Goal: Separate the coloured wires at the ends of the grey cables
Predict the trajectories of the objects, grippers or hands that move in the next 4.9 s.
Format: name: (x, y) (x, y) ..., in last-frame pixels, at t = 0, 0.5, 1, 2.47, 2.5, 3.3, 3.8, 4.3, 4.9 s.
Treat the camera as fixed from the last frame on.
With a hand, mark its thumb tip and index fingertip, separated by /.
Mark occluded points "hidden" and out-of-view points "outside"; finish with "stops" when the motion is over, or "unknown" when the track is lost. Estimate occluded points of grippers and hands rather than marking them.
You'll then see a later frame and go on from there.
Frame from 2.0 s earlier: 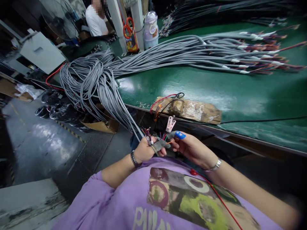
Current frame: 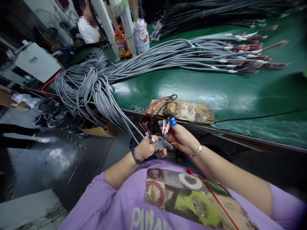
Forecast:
grey cables with coloured wire ends: (138, 132) (138, 132) (138, 133) (137, 141) (137, 141) (136, 141) (136, 137) (137, 136) (137, 139)
left hand: (169, 143)/(169, 149) (171, 142)/(169, 148) (170, 144)/(168, 151) (168, 148)/(164, 155) (168, 149)/(164, 156) (168, 150)/(163, 157) (164, 145)/(163, 152) (167, 141)/(167, 148) (169, 149)/(164, 157)
right hand: (170, 118)/(162, 126) (170, 118)/(161, 126) (172, 116)/(164, 126) (162, 144)/(163, 138) (162, 144)/(163, 138) (162, 145)/(163, 137) (170, 125)/(166, 131) (170, 120)/(161, 125) (169, 135)/(166, 141)

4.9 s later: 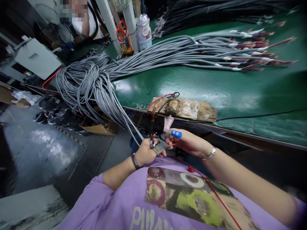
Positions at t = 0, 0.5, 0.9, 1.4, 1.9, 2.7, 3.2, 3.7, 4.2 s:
left hand: (171, 146)/(165, 154) (171, 147)/(165, 154) (172, 149)/(166, 155) (170, 145)/(166, 153) (167, 142)/(167, 147) (171, 139)/(168, 145) (166, 139)/(166, 146) (166, 136)/(166, 143) (166, 143)/(163, 152)
right hand: (170, 133)/(167, 138) (165, 141)/(167, 141) (162, 143)/(166, 143) (163, 139)/(165, 141) (172, 120)/(167, 128) (172, 114)/(165, 124) (168, 119)/(165, 126) (171, 116)/(166, 125) (166, 138)/(163, 142)

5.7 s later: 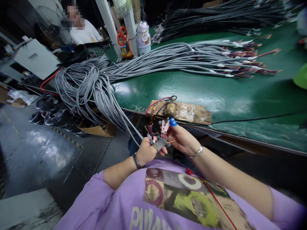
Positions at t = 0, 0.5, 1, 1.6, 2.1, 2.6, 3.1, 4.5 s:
left hand: (168, 140)/(167, 149) (165, 142)/(165, 147) (166, 139)/(166, 148) (164, 144)/(162, 152) (167, 146)/(164, 153) (163, 141)/(161, 150) (165, 140)/(164, 144) (164, 139)/(161, 142)
right hand: (169, 118)/(164, 125) (167, 121)/(162, 126) (169, 121)/(163, 125) (167, 144)/(165, 143) (168, 141)/(166, 140) (165, 140)/(168, 142) (168, 123)/(166, 132) (168, 119)/(164, 127)

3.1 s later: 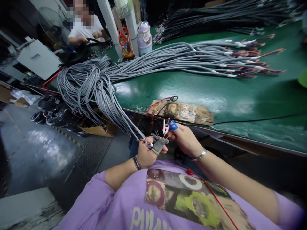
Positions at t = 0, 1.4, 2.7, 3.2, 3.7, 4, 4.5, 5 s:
grey cables with coloured wire ends: (139, 134) (137, 133) (138, 137) (139, 141) (126, 132) (141, 141) (140, 137) (138, 138)
left hand: (166, 140)/(166, 145) (165, 139)/(162, 143) (166, 148)/(165, 146) (165, 158)/(169, 154) (150, 142)/(154, 134) (170, 157)/(173, 152) (169, 153)/(169, 153) (167, 152)/(165, 156)

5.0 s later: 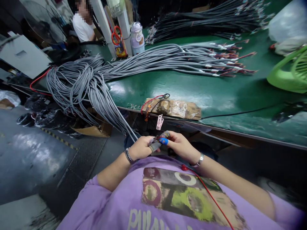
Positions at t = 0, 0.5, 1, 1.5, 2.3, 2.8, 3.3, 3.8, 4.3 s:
left hand: (161, 146)/(159, 151) (161, 142)/(156, 151) (163, 144)/(158, 152) (163, 144)/(158, 152) (160, 140)/(158, 149) (162, 143)/(158, 152) (162, 142)/(158, 151) stops
right hand: (159, 140)/(161, 141) (157, 134)/(160, 137) (155, 134)/(160, 138) (156, 138)/(155, 138) (157, 136)/(161, 139) (155, 138)/(156, 139) (155, 137)/(158, 140) (157, 135)/(159, 138) (161, 121)/(160, 129)

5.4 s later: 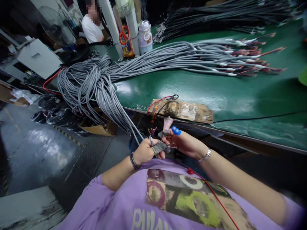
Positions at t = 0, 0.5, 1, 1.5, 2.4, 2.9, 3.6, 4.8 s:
left hand: (168, 145)/(164, 155) (165, 143)/(164, 154) (166, 139)/(165, 149) (167, 136)/(167, 146) (165, 140)/(164, 151) (166, 137)/(166, 147) (164, 140)/(164, 151) (164, 139)/(164, 149)
right hand: (171, 129)/(165, 137) (163, 143)/(166, 142) (172, 120)/(165, 128) (170, 118)/(165, 127) (168, 119)/(162, 124) (170, 118)/(165, 124) (173, 116)/(165, 126) (170, 116)/(164, 124)

